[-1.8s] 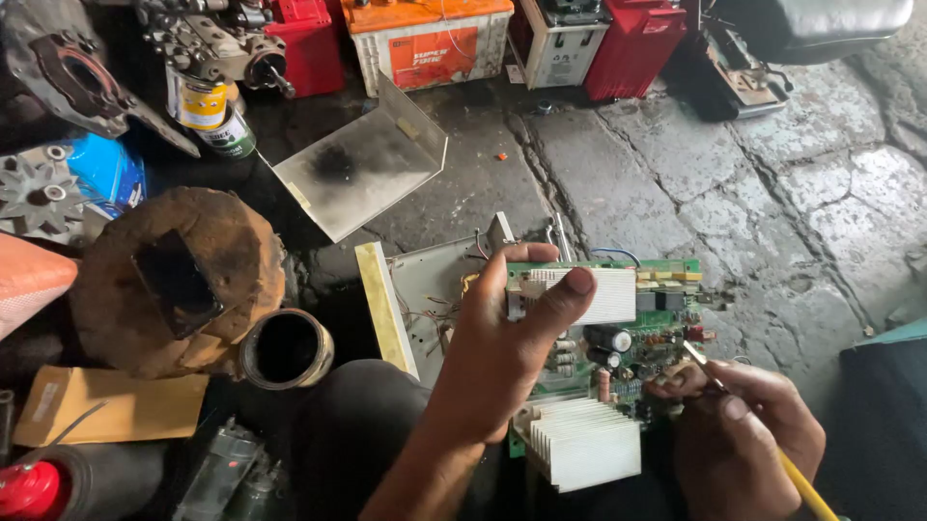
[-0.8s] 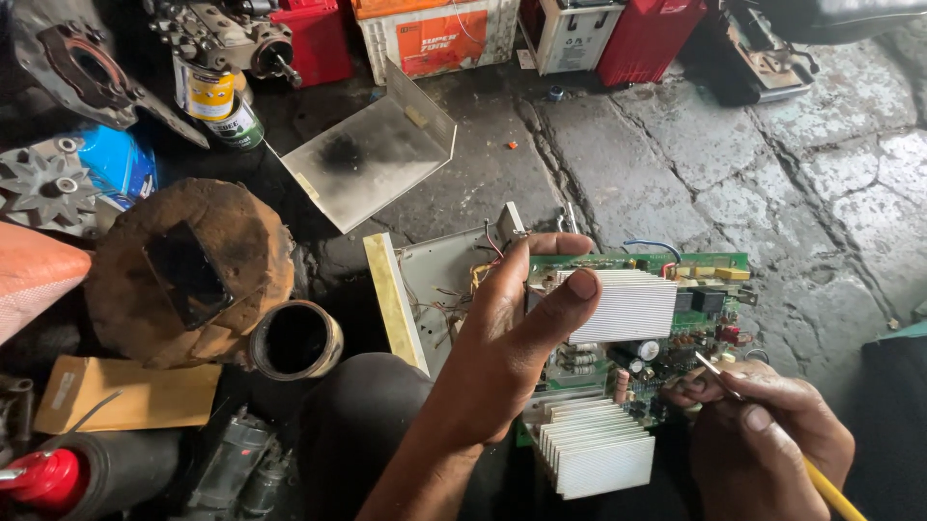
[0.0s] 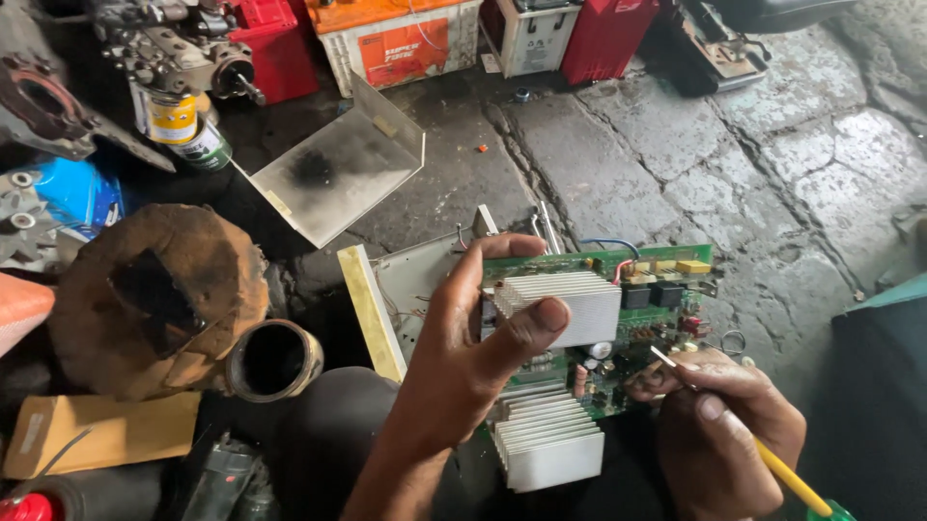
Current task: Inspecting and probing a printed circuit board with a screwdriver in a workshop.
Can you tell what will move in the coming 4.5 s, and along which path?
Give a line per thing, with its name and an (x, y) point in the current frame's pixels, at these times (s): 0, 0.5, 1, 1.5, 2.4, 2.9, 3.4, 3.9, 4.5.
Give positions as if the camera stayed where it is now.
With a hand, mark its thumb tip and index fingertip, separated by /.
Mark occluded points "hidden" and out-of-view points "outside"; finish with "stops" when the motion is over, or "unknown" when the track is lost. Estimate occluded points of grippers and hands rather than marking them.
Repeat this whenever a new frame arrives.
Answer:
green circuit board with heatsinks: (594, 342) (583, 338) (596, 341) (601, 341) (595, 343) (585, 349) (578, 324) (583, 325) (586, 335)
yellow screwdriver with green handle: (779, 467) (808, 484) (834, 485) (832, 478) (833, 476) (777, 483) (769, 474) (772, 473) (776, 460)
left hand: (561, 308)/(543, 254) (541, 277)/(525, 246) (539, 274)/(532, 247) (535, 270)/(535, 250) (472, 243)/(521, 258) (442, 236)/(512, 245) (484, 254)/(484, 233) (491, 263)/(469, 239) (512, 307)/(501, 239)
right hand: (711, 417)/(689, 389) (731, 415)/(700, 376) (769, 409)/(734, 382) (774, 390)/(749, 368) (777, 387)/(772, 337) (711, 392)/(714, 375) (717, 375)/(710, 364) (719, 374)/(716, 359) (712, 382)/(715, 377)

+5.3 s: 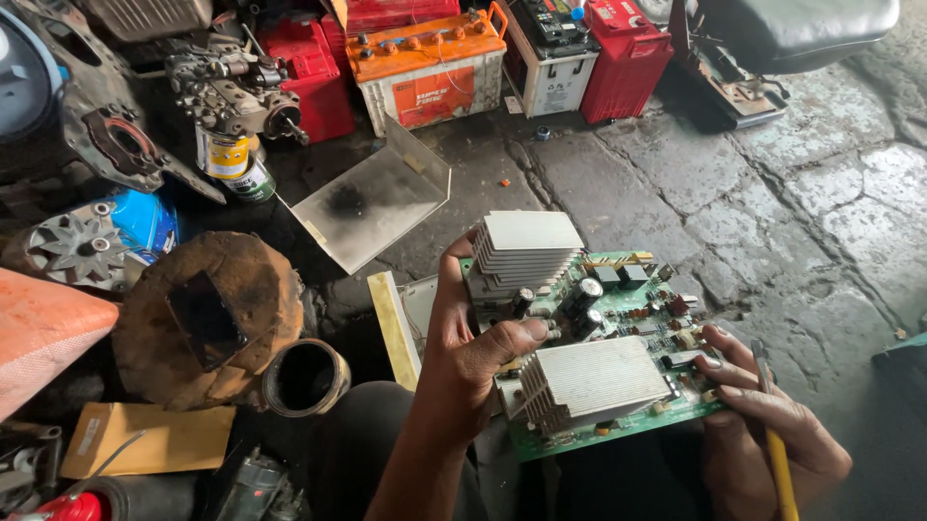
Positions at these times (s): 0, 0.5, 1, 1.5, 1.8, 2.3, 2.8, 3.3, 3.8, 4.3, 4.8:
green circuit board with heatsinks: (597, 347) (620, 362) (639, 339) (611, 333) (608, 337) (608, 336) (612, 339) (614, 339) (621, 339) (639, 341) (654, 407)
yellow screwdriver with green handle: (779, 470) (821, 475) (852, 411) (813, 369) (807, 377) (810, 383) (811, 383) (809, 384) (813, 401) (824, 416) (732, 484)
left hand: (530, 332)/(504, 231) (521, 296)/(464, 220) (522, 294)/(547, 272) (555, 308)/(519, 242) (572, 304)/(525, 246) (564, 297)/(530, 248) (552, 298)/(529, 248) (556, 295)/(531, 247) (560, 303)/(537, 250) (587, 319)/(578, 255) (618, 371)/(617, 329)
right hand: (716, 401)/(721, 394) (767, 383)/(760, 388) (778, 286)/(779, 269) (714, 254)/(709, 238) (709, 260)/(711, 241) (714, 262)/(716, 248) (718, 260)/(718, 248) (720, 262)/(721, 251) (731, 271)/(734, 260) (776, 283)/(774, 256) (678, 414)/(693, 411)

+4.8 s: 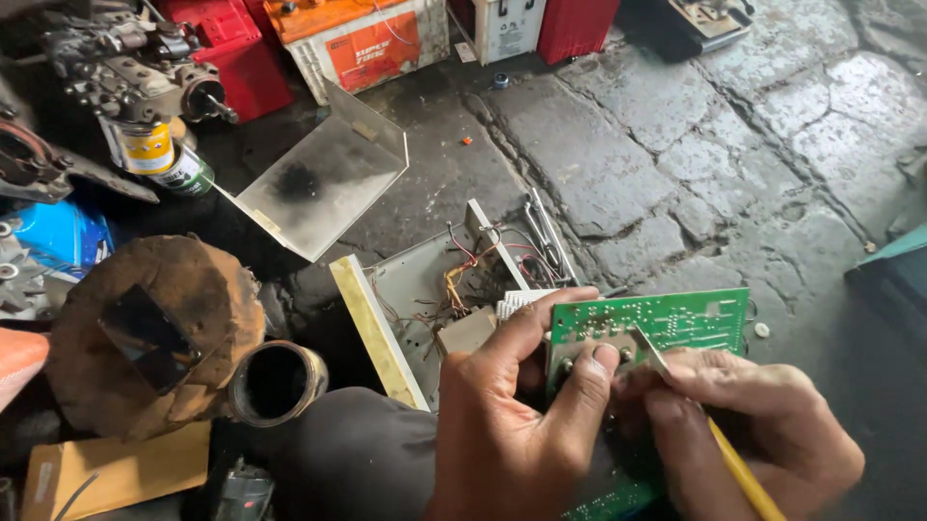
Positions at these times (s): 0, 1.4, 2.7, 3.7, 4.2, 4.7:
green circuit board with heatsinks: (645, 391) (646, 402) (658, 401) (650, 411) (674, 424) (645, 450)
yellow screwdriver with green handle: (739, 470) (742, 470) (754, 466) (699, 487) (695, 502) hidden
left hand: (601, 353)/(596, 300) (584, 364)/(591, 319) (591, 368)/(592, 322) (578, 370)/(575, 328) (604, 361)/(588, 344) (639, 460)/(626, 376)
right hand: (672, 392)/(689, 387) (655, 423)/(654, 386) (657, 412)/(658, 378) (639, 410)/(663, 379) (629, 420)/(649, 401) (810, 444)/(772, 411)

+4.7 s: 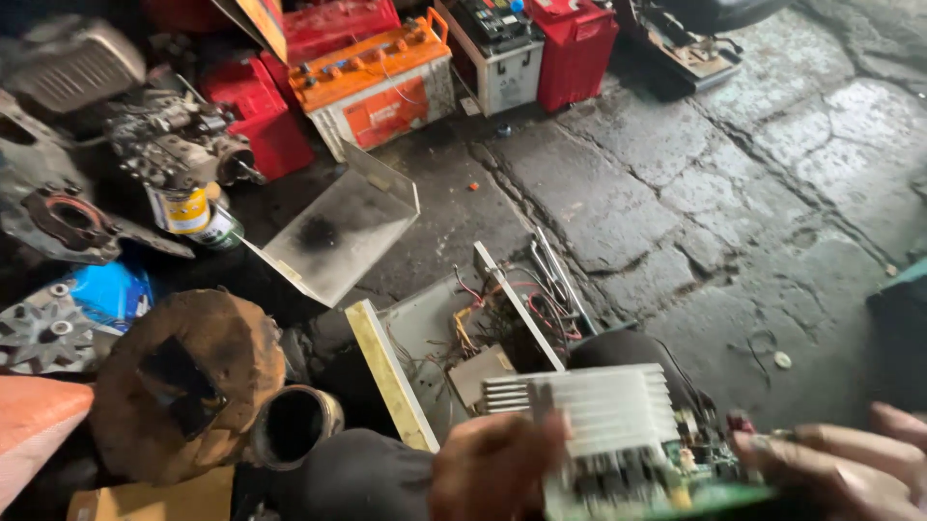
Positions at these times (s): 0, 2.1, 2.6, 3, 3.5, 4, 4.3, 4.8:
green circuit board with heatsinks: (637, 463) (630, 362) (518, 309) (522, 301) (533, 374) (499, 364) (504, 370) (525, 391)
yellow screwdriver with green handle: hidden (544, 330) (640, 352) (637, 358) (768, 387) (726, 342) (741, 343) (820, 484)
left hand: (595, 457)/(579, 381) (526, 276)/(511, 242) unknown
right hand: (819, 457)/(777, 423) (509, 298)/(523, 282) (590, 284)/(587, 249) (581, 288)/(570, 280) (649, 292)/(630, 285) (598, 285)/(578, 288) (608, 292)/(586, 293) (768, 354)/(687, 333)

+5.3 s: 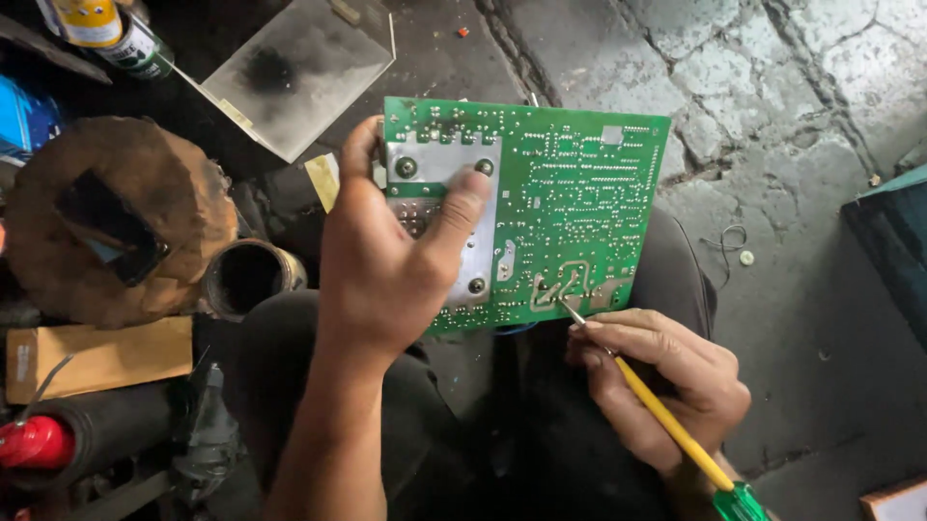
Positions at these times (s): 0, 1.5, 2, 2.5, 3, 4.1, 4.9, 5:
yellow screwdriver with green handle: (688, 441) (686, 419) (682, 427) (678, 422) (674, 424) (646, 421) (662, 431) (648, 424)
left hand: (472, 173)/(426, 125) (482, 184)/(413, 93) (483, 183)/(418, 100) (482, 181)/(416, 100) (485, 183)/(420, 102) stops
right hand: (599, 351)/(594, 320) (593, 333)/(584, 303) (595, 339)/(584, 309) (596, 334)/(584, 308) (596, 334)/(586, 307) (587, 339)/(584, 311) stops

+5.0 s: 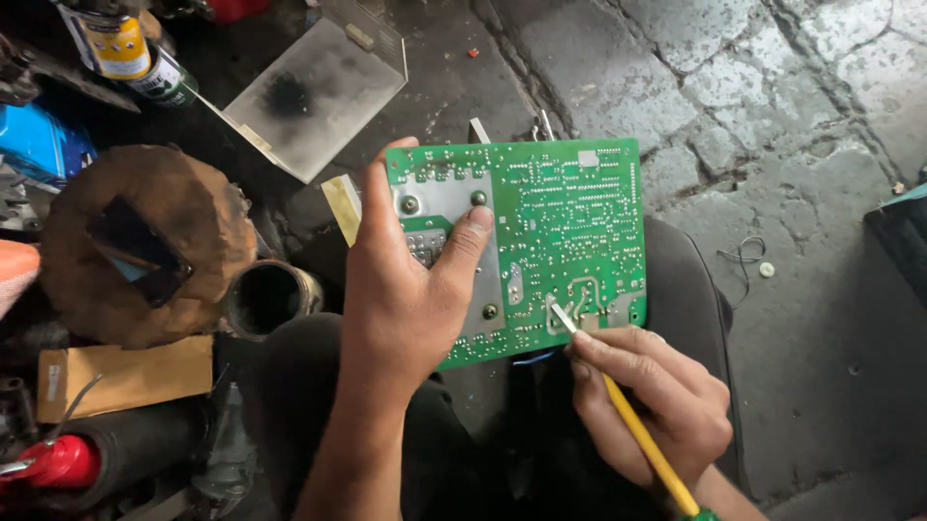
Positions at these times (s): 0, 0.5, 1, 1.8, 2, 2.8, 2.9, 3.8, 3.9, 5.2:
green circuit board with heatsinks: (517, 249) (522, 246) (526, 247) (526, 249) (528, 244) (529, 242) (528, 242) (534, 248) (536, 248) (543, 249)
yellow screwdriver with green handle: (649, 446) (634, 439) (619, 433) (622, 433) (623, 426) (610, 393) (605, 397) (667, 400) (673, 403) (746, 410)
left hand: (483, 210)/(423, 143) (487, 208)/(425, 138) (487, 209)/(425, 137) (489, 208)/(428, 139) (490, 208)/(429, 138) (517, 220)/(430, 129) (516, 223)/(431, 131) (522, 228)/(435, 135) (522, 225)/(436, 134) (499, 220)/(439, 139)
right hand: (587, 355)/(586, 328) (576, 349)/(578, 321) (576, 350)/(579, 330) (580, 353)/(582, 334) (582, 355)/(584, 335) (550, 338)/(555, 310) (542, 334)/(548, 308) (625, 333)/(607, 286) (623, 331)/(608, 286) (672, 306)/(655, 278)

